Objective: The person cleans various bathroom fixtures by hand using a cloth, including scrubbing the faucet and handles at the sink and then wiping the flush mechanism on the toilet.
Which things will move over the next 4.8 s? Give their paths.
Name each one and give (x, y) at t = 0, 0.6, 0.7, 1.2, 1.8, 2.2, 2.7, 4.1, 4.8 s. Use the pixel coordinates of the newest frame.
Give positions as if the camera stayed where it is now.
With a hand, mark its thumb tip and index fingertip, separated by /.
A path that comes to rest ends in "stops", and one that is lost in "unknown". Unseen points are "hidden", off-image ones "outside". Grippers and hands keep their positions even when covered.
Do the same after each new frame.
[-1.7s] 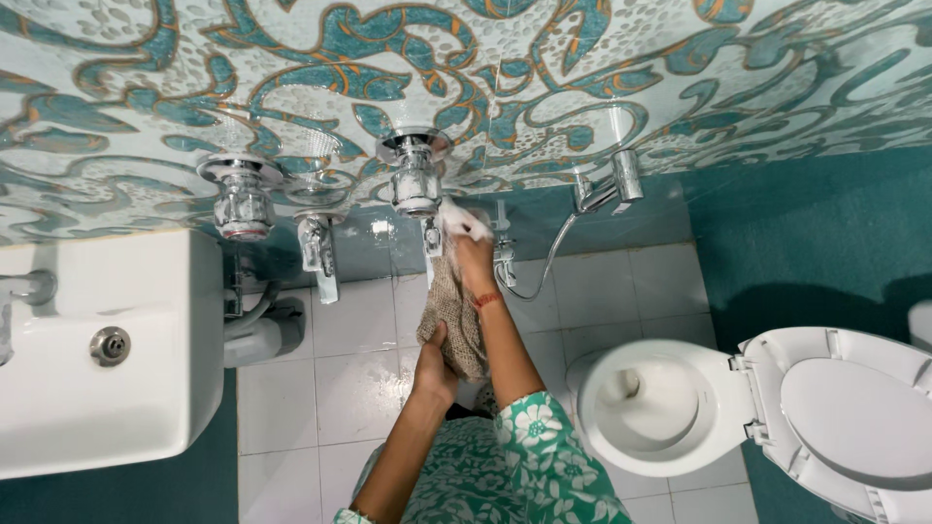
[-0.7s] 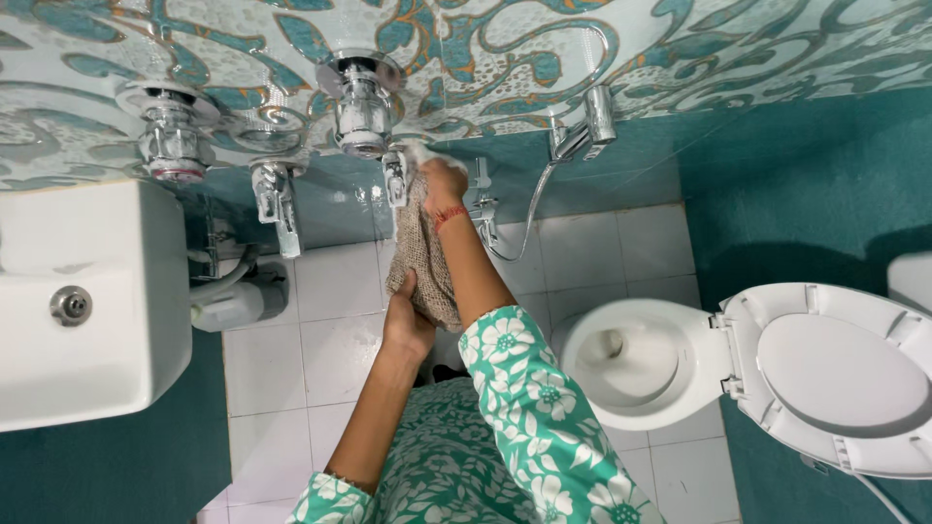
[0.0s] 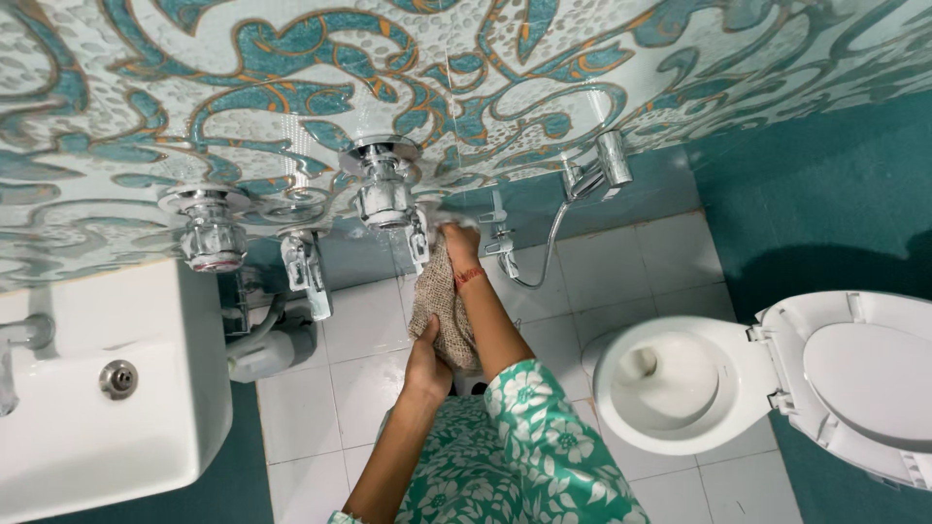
beige woven cleaning cloth: (441, 303) (439, 307) (442, 303) (419, 309) (344, 312) (335, 288) (319, 275) (401, 307) (416, 325)
left hand: (433, 319)/(443, 311) (424, 316)/(440, 314) (430, 315)/(445, 311) (406, 338)/(406, 328) (324, 351)/(317, 329) (309, 348)/(305, 318) (285, 332)/(281, 311) (383, 337)/(377, 317) (438, 327)/(449, 324)
right hand: (440, 219)/(435, 217) (445, 218)/(442, 200) (449, 216)/(447, 200) (442, 243)/(419, 239) (383, 267)/(360, 257) (383, 241)/(358, 230) (373, 231)/(346, 222) (434, 268)/(428, 259) (391, 247)/(390, 222)

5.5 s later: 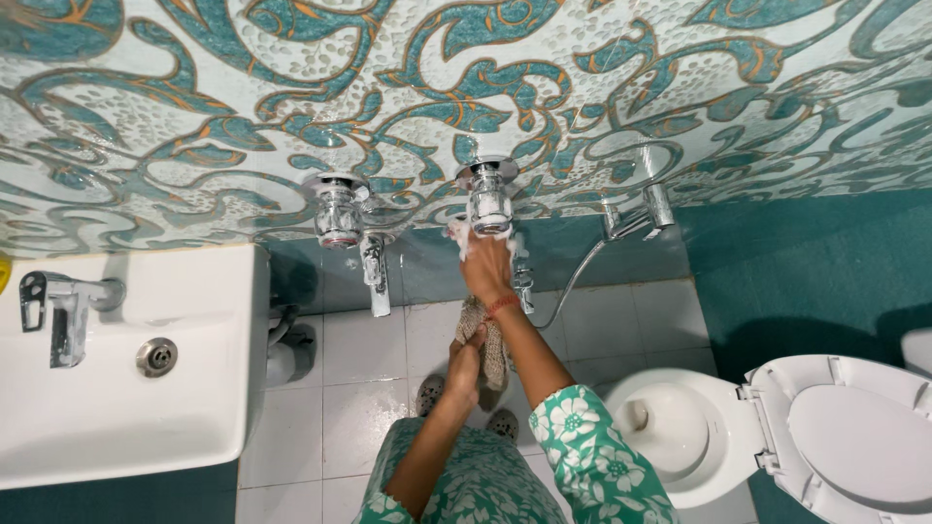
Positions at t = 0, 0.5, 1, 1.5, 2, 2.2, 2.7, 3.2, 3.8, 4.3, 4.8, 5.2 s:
beige woven cleaning cloth: (481, 329) (497, 309) (518, 308) (517, 300) (469, 331) (477, 325) (471, 333) (495, 314) (490, 331) (512, 329) (526, 342) (508, 382)
left hand: (481, 331)/(488, 332) (489, 330)/(494, 324) (499, 329)/(503, 322) (498, 331)/(500, 323) (481, 331)/(488, 323) (479, 330)/(486, 326) (486, 347)/(492, 345) (492, 330)/(497, 330) (498, 357)/(505, 356) (524, 353)/(525, 351) (503, 364)/(510, 357) (504, 380)/(504, 376)
right hand: (468, 260)/(467, 232) (530, 273)/(533, 256) (560, 271)/(553, 265) (557, 275)/(553, 261) (455, 269)/(451, 232) (456, 263)/(456, 227) (456, 270)/(489, 239) (508, 240)/(506, 241) (485, 276)/(485, 270) (501, 271)/(500, 248) (549, 300)/(523, 285) (553, 255)/(542, 242)

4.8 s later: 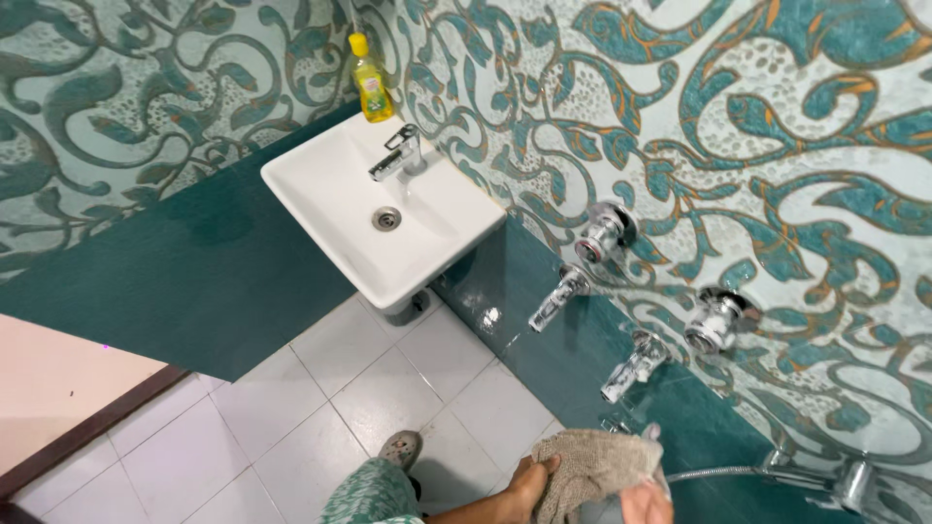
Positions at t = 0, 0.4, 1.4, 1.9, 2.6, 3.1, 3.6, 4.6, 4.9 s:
beige woven cleaning cloth: (594, 466) (557, 470) (463, 164) (459, 137) (450, 128) (432, 156) (434, 167) (432, 180) (435, 176)
left hand: (558, 458)/(564, 461) (553, 466)/(548, 465) (444, 148)/(440, 133) (418, 128)/(425, 105) (414, 102)/(433, 87) (442, 90)/(446, 78) (445, 90)/(450, 80) (443, 95)/(463, 77) (443, 94)/(462, 74)
right hand: (652, 460)/(640, 427) (706, 432)/(702, 415) (498, 104)/(511, 85) (442, 103)/(450, 87) (438, 132)/(459, 125) (410, 131)/(429, 121) (417, 130)/(424, 134) (426, 132)/(448, 130) (415, 138)/(449, 145)

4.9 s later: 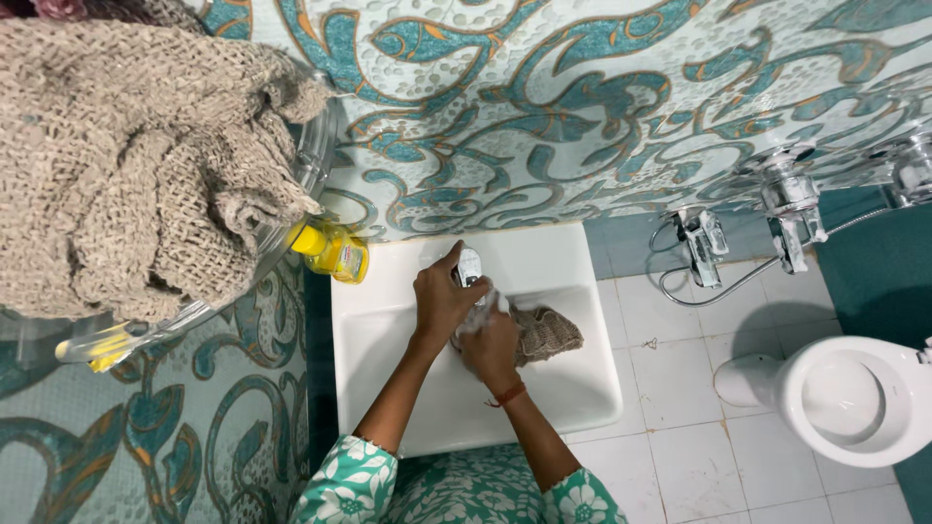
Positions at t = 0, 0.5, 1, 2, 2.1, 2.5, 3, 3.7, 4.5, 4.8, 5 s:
beige woven cleaning cloth: (529, 330) (526, 334) (536, 310) (517, 329) (529, 321) (523, 325) (519, 332) (544, 344) (522, 332) (534, 341) (529, 340)
left hand: (483, 282)/(457, 242) (484, 282)/(460, 243) (482, 290)/(461, 267) (484, 288)/(442, 265) (484, 288)/(444, 263) (480, 287)/(445, 265) (475, 296)/(452, 258) (486, 304)/(475, 264) (487, 294)/(470, 253) (489, 301)/(468, 261) (487, 300)/(464, 262)
right hand: (467, 326)/(489, 292) (481, 307)/(473, 294) (488, 259)/(477, 240) (473, 245)/(458, 253) (488, 250)/(467, 242) (474, 257)/(459, 242) (475, 309)/(465, 297) (495, 311)/(492, 292) (514, 310)/(507, 287) (496, 275)/(496, 263) (491, 281)/(491, 267)

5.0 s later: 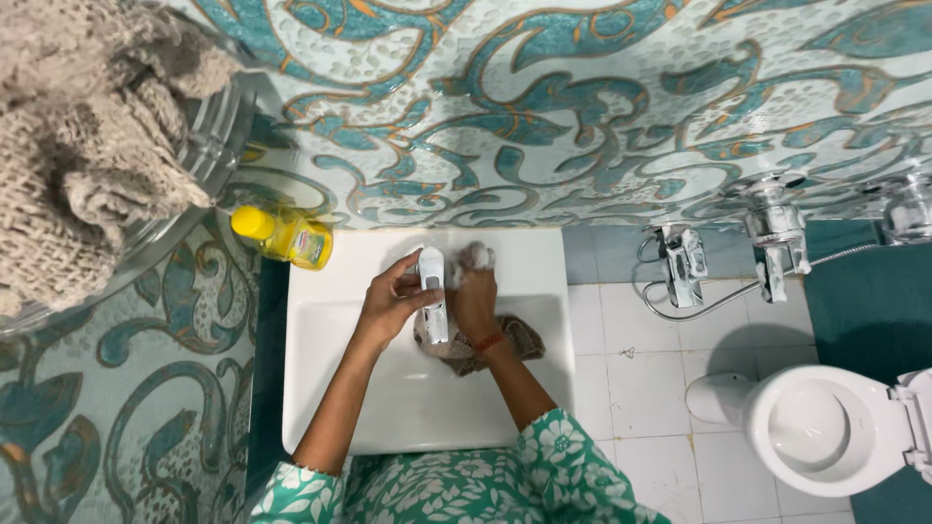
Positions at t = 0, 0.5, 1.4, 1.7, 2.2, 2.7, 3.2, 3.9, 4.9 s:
beige woven cleaning cloth: (481, 341) (474, 331) (469, 331) (468, 341) (439, 364) (413, 372) (395, 373) (387, 354) (387, 354)
left hand: (438, 295)/(422, 254) (437, 284)/(421, 248) (433, 290)/(417, 250) (435, 290)/(420, 249) (437, 297)/(416, 256) (438, 307)/(434, 261) (460, 292)/(442, 281) (469, 284)/(453, 274) (440, 339)/(446, 327)
right hand: (451, 276)/(452, 262) (494, 268)/(492, 244) (526, 292)/(522, 261) (502, 357)/(507, 357) (494, 366)/(502, 345) (449, 365)/(452, 339) (408, 339)/(406, 335) (428, 331)/(439, 315) (435, 343)/(432, 340)

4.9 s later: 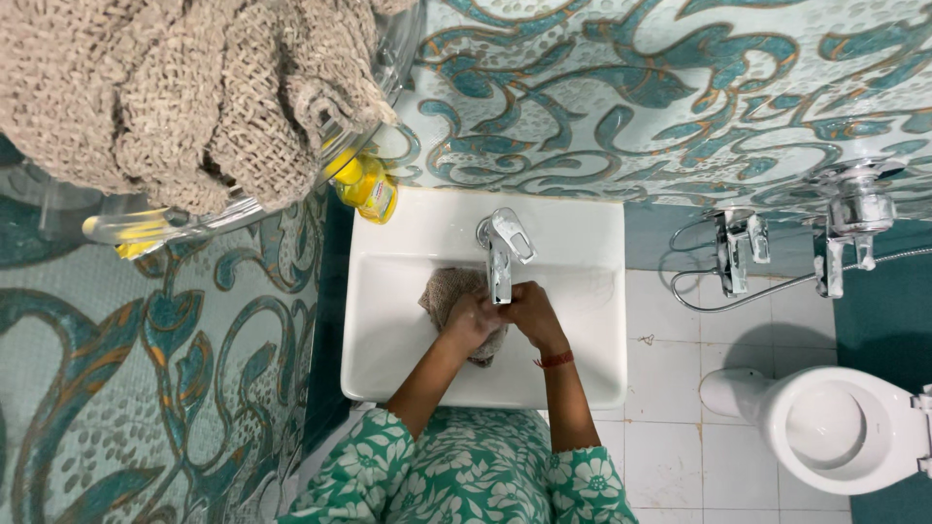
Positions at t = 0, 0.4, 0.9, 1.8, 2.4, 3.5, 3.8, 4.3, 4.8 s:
left hand: (492, 306)/(499, 296) (481, 293)/(489, 289) (461, 280)/(466, 299) (490, 288)/(502, 285) (488, 293)/(503, 284) (507, 303)/(511, 282) (482, 291)/(499, 289) (478, 282)/(490, 282) (477, 273)/(494, 271)
right hand: (493, 309)/(489, 306) (498, 309)/(486, 300) (499, 292)/(495, 293) (558, 270)/(557, 284) (533, 292)/(515, 291) (546, 246)/(534, 227) (516, 303)/(506, 294) (527, 300)/(516, 291) (567, 288)/(555, 276)

